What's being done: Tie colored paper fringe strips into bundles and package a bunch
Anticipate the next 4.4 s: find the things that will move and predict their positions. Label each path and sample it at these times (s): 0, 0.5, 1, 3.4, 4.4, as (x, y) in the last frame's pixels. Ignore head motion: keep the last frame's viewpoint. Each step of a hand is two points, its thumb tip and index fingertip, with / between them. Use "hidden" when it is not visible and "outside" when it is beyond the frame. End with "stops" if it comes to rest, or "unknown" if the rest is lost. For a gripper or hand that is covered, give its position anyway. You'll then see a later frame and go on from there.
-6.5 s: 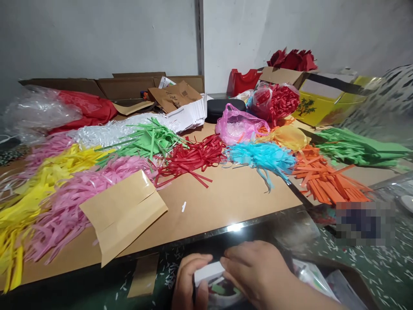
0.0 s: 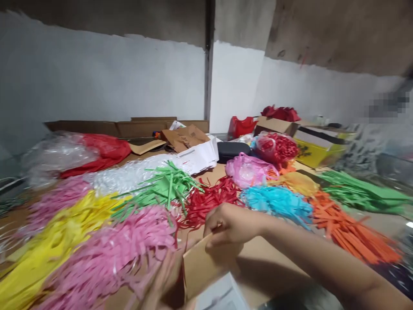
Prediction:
clear plastic packet with printed card: hidden hidden (245, 278) outside outside
tan kraft paper envelope: (208, 263) (218, 259) (223, 258) (249, 246) (249, 246)
right hand: (208, 251)/(205, 247) (216, 256)/(211, 248) (213, 248)/(214, 248) outside outside

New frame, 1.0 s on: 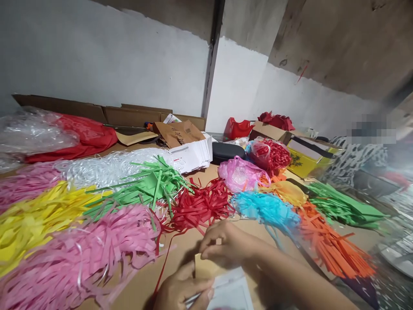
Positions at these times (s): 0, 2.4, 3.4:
clear plastic packet with printed card: (229, 293) outside outside
tan kraft paper envelope: (206, 268) (234, 254) (234, 254)
right hand: (198, 260)/(198, 258) outside outside

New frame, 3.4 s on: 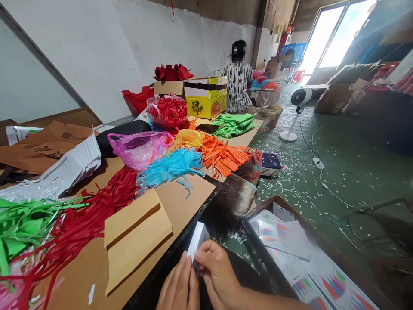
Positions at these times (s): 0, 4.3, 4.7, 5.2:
pale yellow-orange fringe bundle: (188, 139) (165, 128) hidden hidden
right hand: (195, 253)/(201, 256) (161, 141)/(162, 140) (177, 153)/(175, 151) (200, 130)/(201, 129)

